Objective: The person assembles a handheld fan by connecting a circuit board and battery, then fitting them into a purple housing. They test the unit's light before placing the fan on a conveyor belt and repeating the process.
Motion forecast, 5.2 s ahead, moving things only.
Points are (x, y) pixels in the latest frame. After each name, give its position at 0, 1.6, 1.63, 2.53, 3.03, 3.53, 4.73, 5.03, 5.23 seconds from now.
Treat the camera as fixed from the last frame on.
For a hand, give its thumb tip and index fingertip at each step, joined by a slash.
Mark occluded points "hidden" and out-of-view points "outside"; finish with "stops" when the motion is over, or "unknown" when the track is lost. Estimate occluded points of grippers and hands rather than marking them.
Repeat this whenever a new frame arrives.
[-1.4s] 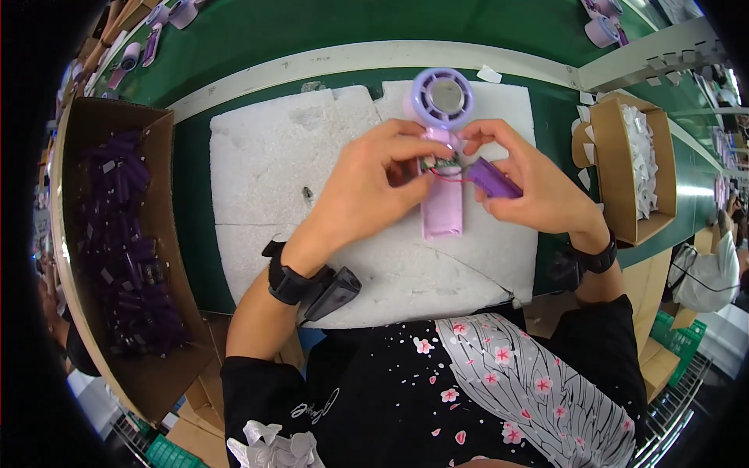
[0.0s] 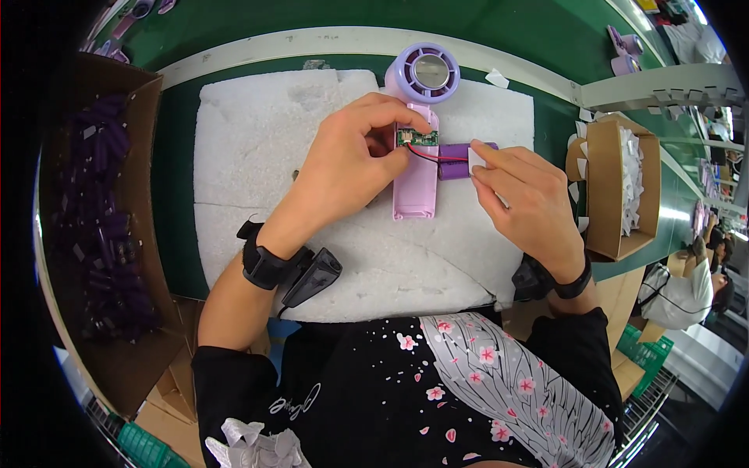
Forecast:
purple handheld fan housing: (418, 126) (363, 158) (366, 154) (399, 115) (369, 129) (374, 130) (333, 120) (386, 127) (355, 134)
purple battery pack: (463, 161) (443, 197) (451, 205) (434, 208) (415, 210) (382, 203) (338, 180) (390, 203) (361, 210)
small green circuit board: (417, 137) (434, 137) (434, 135) (434, 139) (434, 139) (440, 140) (433, 137) (433, 148) (431, 152)
left hand: (399, 152)/(422, 130) (425, 158)/(449, 132) (423, 154)/(447, 129) (421, 154)/(432, 131) (425, 153)/(437, 131) (420, 152)/(437, 131) (419, 176)/(437, 126) (423, 184)/(441, 132) (422, 184)/(441, 135)
right hand: (482, 184)/(482, 175) (479, 188)/(466, 141) (481, 193)/(467, 144) (482, 224)/(462, 166) (469, 244)/(459, 162) (445, 235)/(438, 159) (434, 209)/(446, 153) (438, 189)/(441, 142) (438, 209)/(436, 160)

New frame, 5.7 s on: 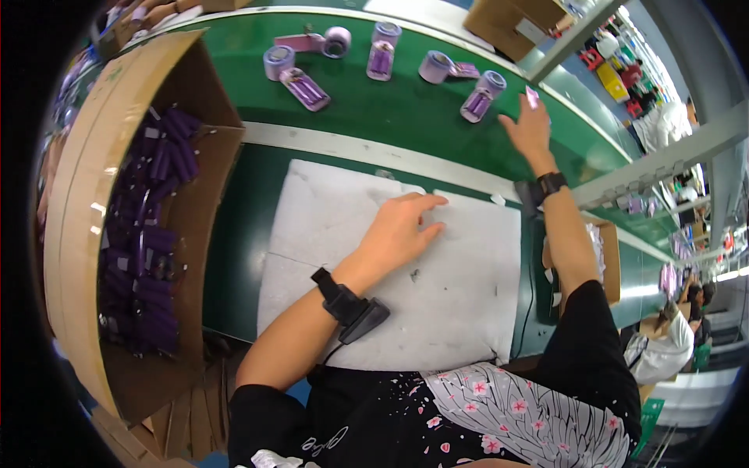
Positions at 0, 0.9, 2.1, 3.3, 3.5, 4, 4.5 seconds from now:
purple handheld fan housing: (532, 101) (535, 207) hidden (555, 241) stops
purple handheld fan housing: (318, 42) (318, 42) (448, 6) (440, 262) (436, 246) (464, 235) (463, 239)
purple battery pack: hidden hidden hidden (486, 229) (483, 225) (473, 270) (474, 276)
small green circuit board: hidden hidden hidden hidden hidden (420, 252) (435, 266)
left hand: (440, 228)/(444, 199) (368, 181)/(358, 147) (176, 223)/(163, 219) (416, 279)/(429, 240) (418, 270)/(438, 233) (424, 269)/(432, 245) (432, 277)/(437, 260)
right hand: (505, 118)/(524, 100) (549, 219)/(547, 196) (472, 34)/(491, 12) (473, 218)/(469, 216) (457, 221)/(463, 216) (449, 262)/(452, 243) (451, 274)/(455, 262)

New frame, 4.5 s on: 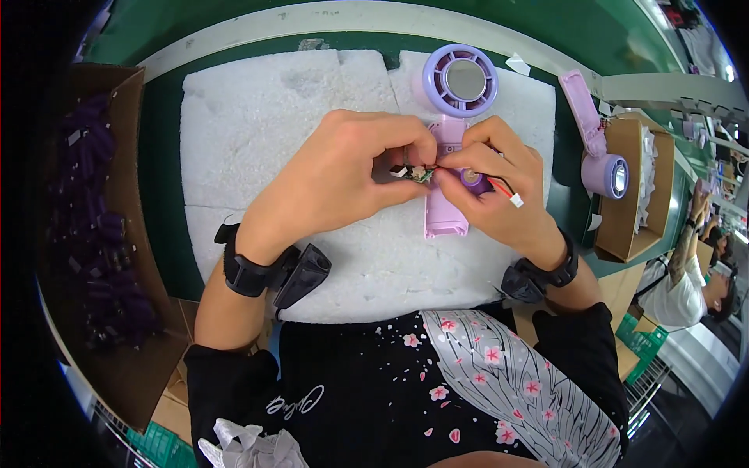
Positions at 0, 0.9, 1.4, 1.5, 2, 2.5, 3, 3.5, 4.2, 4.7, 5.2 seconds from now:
small green circuit board: (413, 173) (409, 168) (412, 157) (414, 151) (403, 138) (395, 143) (406, 148) (416, 144) (438, 147) (442, 150) (446, 148)
left hand: (411, 188)/(415, 164) (410, 187)/(421, 175) (436, 184)/(422, 167) (436, 178)/(423, 163) (418, 159)/(418, 149) (419, 160)/(411, 158) (399, 185)/(416, 150) (399, 172)/(417, 139) (403, 166)/(432, 136) (406, 167)/(432, 136) (407, 160)/(429, 139)
right hand: (443, 177)/(445, 163) (446, 180)/(449, 166) (439, 168)/(444, 157) (446, 164)/(449, 151) (446, 161)/(445, 152) (441, 171)/(443, 159) (443, 176)/(442, 166) (437, 182)/(438, 170) (440, 165)/(449, 132) (441, 166)/(453, 133) (440, 161)/(449, 126)

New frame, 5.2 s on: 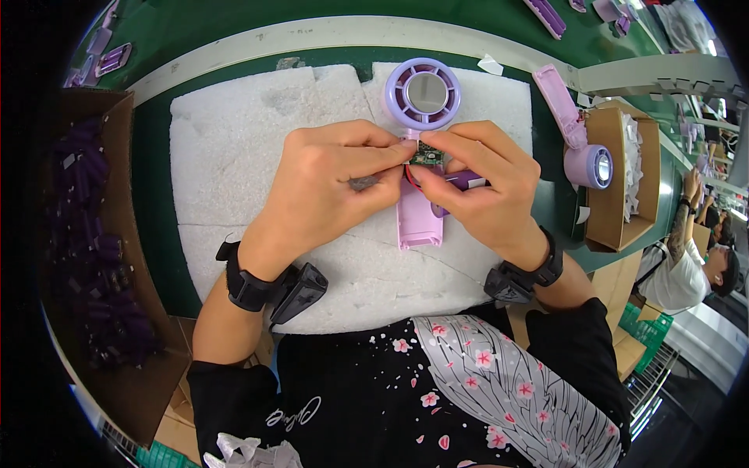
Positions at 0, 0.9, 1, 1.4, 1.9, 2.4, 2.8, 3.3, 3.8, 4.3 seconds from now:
purple handheld fan housing: (421, 146) (426, 146) (427, 146) (429, 147) (435, 149) (406, 115) (424, 108) stops
purple battery pack: (461, 185) (471, 189) (472, 189) (474, 190) (477, 183) (452, 153) (463, 143) stops
small green circuit board: (427, 154) (424, 163) (425, 163) (427, 164) (437, 167) (407, 127) (424, 117) stops
left hand: (390, 168)/(409, 146) (391, 173)/(418, 145) (393, 171)/(419, 145) (398, 169)/(423, 144) (406, 165)/(440, 151) (388, 142)/(414, 114) (413, 131)/(430, 108) (416, 132)/(434, 109) (413, 135)/(432, 110) (414, 138)/(430, 112)
right hand: (423, 168)/(428, 132) (437, 171)/(435, 153) (438, 171)/(436, 152) (440, 172)/(438, 153) (445, 180)/(452, 152) (459, 169)/(463, 148) (478, 159)/(478, 148) (485, 156)/(485, 145) (488, 153)/(490, 144) (465, 160)/(463, 113)

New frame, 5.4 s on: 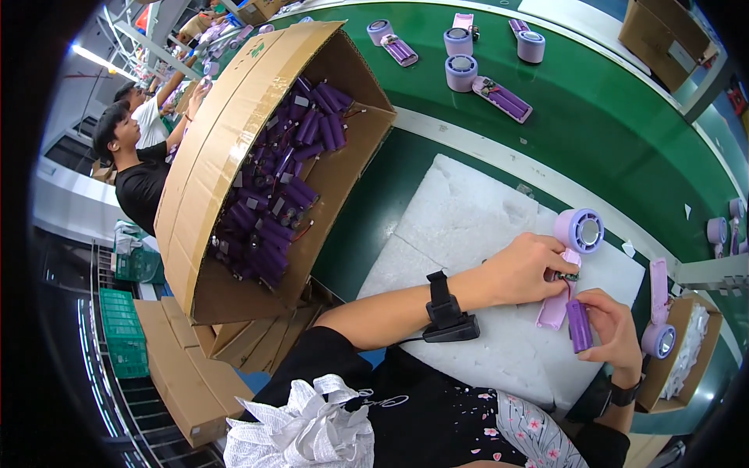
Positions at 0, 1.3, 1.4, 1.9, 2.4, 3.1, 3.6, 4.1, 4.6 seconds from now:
purple handheld fan housing: (568, 262) (569, 255) (568, 255) (566, 256) (572, 258) (573, 277) (644, 197) (702, 214) (702, 214)
purple handheld fan housing: (460, 36) (460, 36) (460, 36) (460, 36) (460, 36) (460, 36) (460, 36) (562, 72) (565, 188)
purple battery pack: (579, 325) (555, 303) (554, 304) (552, 306) (557, 300) (555, 320) (637, 216) hidden hidden
small green circuit board: (566, 276) (566, 272) (565, 273) (565, 275) (564, 276) (568, 292) hidden hidden hidden
left hand: (558, 284)/(575, 271) (543, 277)/(563, 266) (542, 278)/(563, 267) (547, 278)/(564, 268) (547, 295)/(573, 271) (550, 313)/(576, 287) (560, 280)/(583, 246) (583, 247)/(578, 240) (567, 178)/(564, 185)
right hand: (576, 361)/(578, 297) (543, 337)/(557, 312) (543, 336)/(558, 313) (544, 339)/(561, 322) (543, 329)/(568, 302) (561, 316)/(571, 305) (622, 239)/(652, 217) (564, 81)/(578, 60) (628, 193)/(614, 143)

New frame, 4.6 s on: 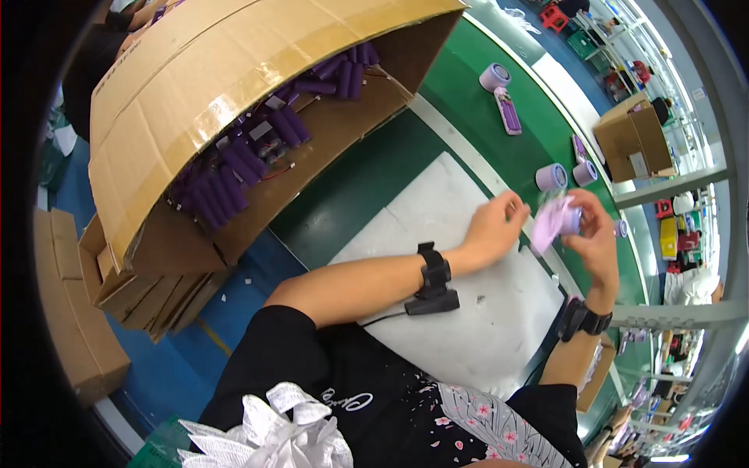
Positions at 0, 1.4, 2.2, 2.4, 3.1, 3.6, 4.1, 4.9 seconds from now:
purple handheld fan housing: (556, 220) (527, 296) (523, 281) (522, 285) stops
purple battery pack: hidden (519, 273) (510, 314) (509, 313) (508, 318) (517, 319) (522, 320) (524, 316)
small green circuit board: hidden hidden (486, 280) (490, 287) (501, 279) (505, 284) (512, 277) (500, 284)
left hand: (525, 209)/(518, 213) (489, 308)/(506, 305) (480, 293)/(494, 276) (483, 297)/(494, 285) (478, 287)/(496, 293) (483, 294)/(496, 296) (510, 296)/(506, 293) (494, 295)/(517, 288)
right hand: (569, 236)/(571, 198) (487, 319)/(530, 301) (499, 298)/(509, 290) (495, 302)/(503, 292) (491, 310)/(499, 305) (501, 309)/(505, 299) (506, 305)/(515, 298) (499, 308)/(505, 300)

